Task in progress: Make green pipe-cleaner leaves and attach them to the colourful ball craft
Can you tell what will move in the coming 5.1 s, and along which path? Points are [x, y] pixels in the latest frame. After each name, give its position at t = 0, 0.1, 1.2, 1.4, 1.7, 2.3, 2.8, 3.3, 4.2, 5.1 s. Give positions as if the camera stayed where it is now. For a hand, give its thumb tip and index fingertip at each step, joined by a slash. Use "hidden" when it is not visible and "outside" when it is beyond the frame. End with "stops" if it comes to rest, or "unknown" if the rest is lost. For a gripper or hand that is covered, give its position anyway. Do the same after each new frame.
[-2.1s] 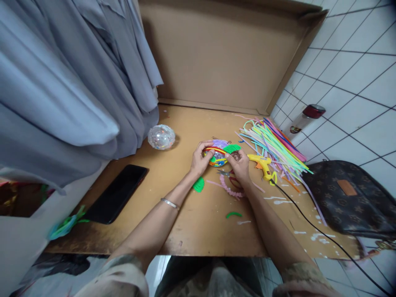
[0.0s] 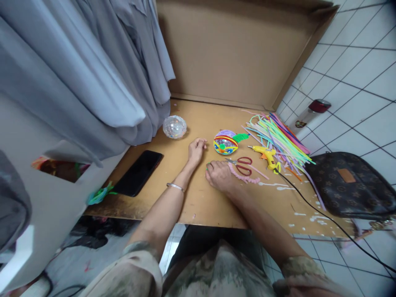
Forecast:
green pipe-cleaner leaf: hidden hidden [224, 151] [224, 151] [231, 148] [228, 149] [226, 150] [228, 148] [218, 129] [207, 135]
right hand: [207, 170]/[208, 170] [211, 167]/[211, 169] [227, 158]/[225, 147] [227, 156]/[222, 153] [233, 151]/[231, 151] [231, 151]/[230, 150] [228, 153]/[228, 151] [229, 150]/[230, 150] [238, 149]/[235, 148] [262, 155]/[274, 156]

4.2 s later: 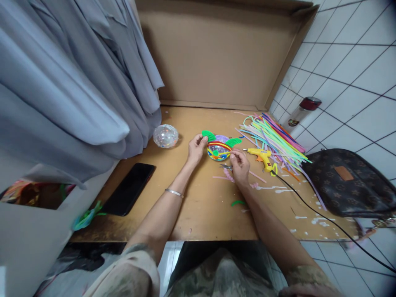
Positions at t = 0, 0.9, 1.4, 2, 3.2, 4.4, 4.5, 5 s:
green pipe-cleaner leaf: [209, 136] [199, 143] [208, 150] [201, 143] [218, 156] stops
yellow hot glue gun: [263, 156] [261, 154] [261, 154] [260, 153] [245, 137] [243, 136] stops
left hand: [209, 136]/[209, 138] [202, 145]/[198, 144] [211, 152]/[209, 152] [204, 143]/[203, 142] [220, 158]/[220, 158] stops
right hand: [232, 154]/[229, 154] [257, 158]/[269, 157] [260, 158]/[269, 157] [259, 157]/[269, 155] [248, 145]/[252, 140] [247, 143]/[252, 137] [247, 143]/[252, 138] [246, 143]/[249, 141]

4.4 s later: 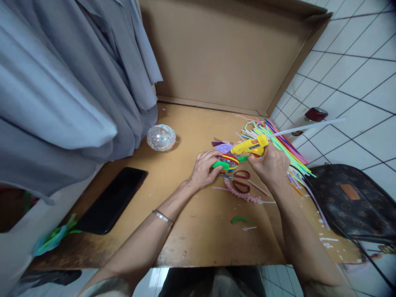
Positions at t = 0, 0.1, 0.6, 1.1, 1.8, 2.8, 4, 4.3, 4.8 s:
right hand: [253, 154]/[259, 148] [254, 154]/[258, 148] [252, 154]/[255, 151] [255, 155]/[258, 151] [253, 155]/[254, 151] [256, 156]/[256, 154] [258, 158]/[260, 156] stops

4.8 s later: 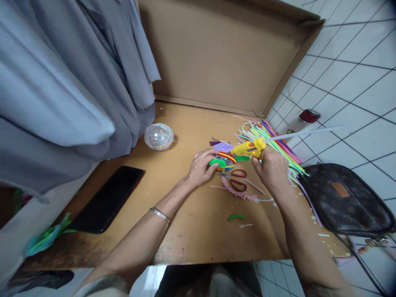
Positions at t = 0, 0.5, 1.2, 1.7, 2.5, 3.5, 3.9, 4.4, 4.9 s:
colourful pipe-cleaner ball craft: [224, 158] [224, 157] [225, 157] [225, 156] [223, 155] [216, 153] [219, 152] stops
green pipe-cleaner leaf: [217, 163] [218, 163] [218, 163] [218, 163] [214, 159] [204, 135] [215, 134] [214, 139] [215, 140]
yellow hot glue gun: [251, 148] [246, 147] [248, 147] [266, 142] [260, 163] [267, 167] stops
left hand: [218, 164]/[218, 164] [218, 164]/[218, 164] [219, 164]/[218, 164] [217, 163]/[217, 163] [215, 160]/[213, 160] [209, 137]/[203, 133] [215, 136]/[214, 135] [216, 140]/[212, 139] [218, 142]/[211, 142]
right hand: [256, 156]/[257, 155] [252, 155]/[254, 152] [254, 155]/[255, 153] [260, 150]/[265, 148] [257, 159]/[262, 156] [216, 153]/[218, 126] [220, 153]/[220, 127] [220, 153]/[221, 126] [221, 153]/[219, 129]

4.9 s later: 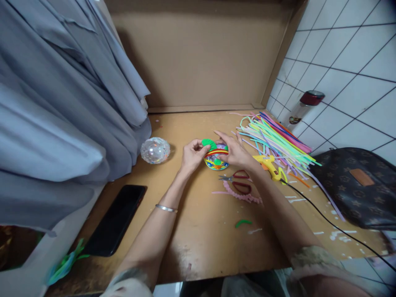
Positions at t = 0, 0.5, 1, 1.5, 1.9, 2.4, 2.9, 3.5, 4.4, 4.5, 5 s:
left hand: [212, 146]/[206, 147] [211, 147]/[205, 148] [210, 147]/[204, 149] [210, 148]/[205, 149] [209, 147]/[203, 148] [209, 148]/[204, 148] [210, 148]/[205, 148] [210, 148]/[206, 148] [218, 155]/[213, 150] [218, 156]/[213, 151] [212, 150]/[211, 151]
right hand: [218, 157]/[212, 132] [217, 157]/[212, 133] [218, 157]/[211, 133] [218, 157]/[211, 134] [236, 132]/[238, 119] [214, 149]/[212, 141] [213, 150]/[209, 148] [212, 150]/[209, 148] [217, 147]/[214, 150] stops

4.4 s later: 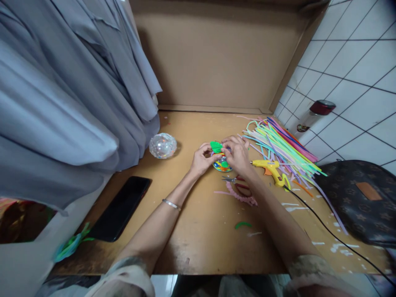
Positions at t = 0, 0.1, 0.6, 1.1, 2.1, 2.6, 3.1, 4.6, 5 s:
left hand: [223, 156]/[218, 150] [223, 156]/[218, 152] [218, 151]/[217, 152] stops
right hand: [223, 148]/[219, 151] [223, 148]/[220, 151] [223, 148]/[220, 152] [245, 135]/[245, 125] [226, 157]/[237, 148] [224, 158]/[237, 150] [225, 158]/[238, 150] [224, 158]/[238, 145] [225, 158]/[236, 150]

